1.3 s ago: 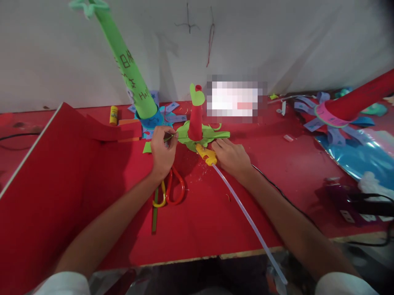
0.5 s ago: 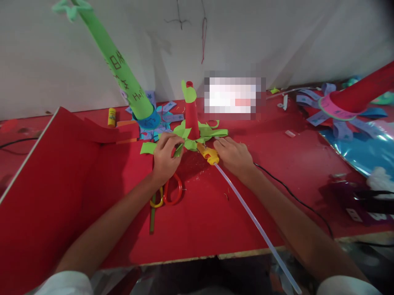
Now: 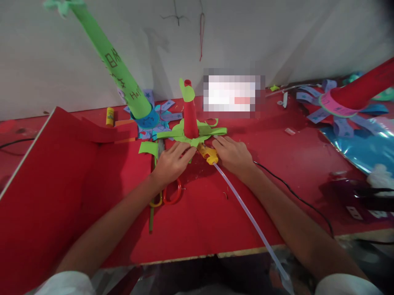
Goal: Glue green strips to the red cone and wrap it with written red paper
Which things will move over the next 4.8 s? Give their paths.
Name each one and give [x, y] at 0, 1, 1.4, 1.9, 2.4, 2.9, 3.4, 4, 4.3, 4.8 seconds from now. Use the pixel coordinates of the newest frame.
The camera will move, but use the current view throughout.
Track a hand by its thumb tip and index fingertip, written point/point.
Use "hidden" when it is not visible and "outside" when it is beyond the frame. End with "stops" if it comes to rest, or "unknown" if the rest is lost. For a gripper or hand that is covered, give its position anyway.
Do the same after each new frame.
left hand: [187, 153]/[195, 151] [190, 154]/[192, 152] [194, 155]/[194, 151] [192, 156]/[191, 155] [204, 164]/[192, 159] [197, 159]/[189, 164] stops

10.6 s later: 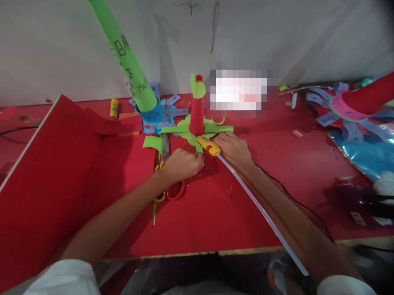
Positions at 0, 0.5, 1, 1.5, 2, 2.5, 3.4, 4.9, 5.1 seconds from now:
yellow hot glue gun: [210, 147] [214, 144] [210, 147] [210, 146] [212, 146] [215, 144] [217, 144] [211, 145] [213, 145]
right hand: [215, 145]/[215, 147] [218, 143]/[218, 147] [213, 145]/[215, 147] [213, 145]/[215, 146] [215, 145]/[216, 146] [219, 145]/[220, 146] [221, 144]/[223, 146] [214, 145]/[215, 146] [216, 145]/[217, 146]

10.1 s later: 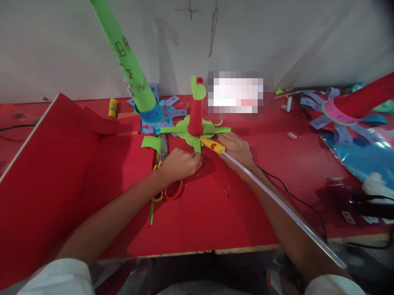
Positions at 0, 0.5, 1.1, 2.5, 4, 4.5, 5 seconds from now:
right hand: [216, 146]/[218, 148] [210, 146]/[210, 145] [210, 145]/[212, 146] [216, 143]/[217, 147] stops

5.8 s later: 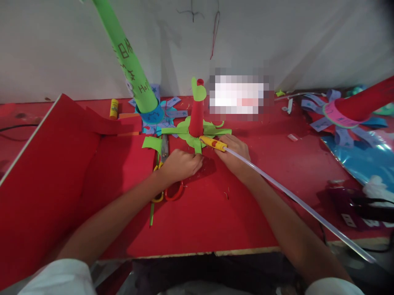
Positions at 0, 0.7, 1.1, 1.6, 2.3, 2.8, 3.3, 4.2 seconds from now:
yellow hot glue gun: [215, 144] [218, 143] [221, 147] [258, 154] [266, 154] stops
left hand: [199, 159]/[194, 162] [199, 160]/[194, 161] [199, 160]/[193, 162] [200, 159]/[193, 162] [199, 158]/[193, 161] [198, 159]/[193, 162] [173, 90]/[179, 83] [202, 119]/[202, 108]
right hand: [218, 145]/[219, 148] [219, 143]/[221, 148] [224, 149]/[224, 152] [256, 157]/[258, 155] [231, 141]/[231, 146] [216, 149]/[225, 164] [216, 150]/[224, 166] [214, 151]/[222, 166]

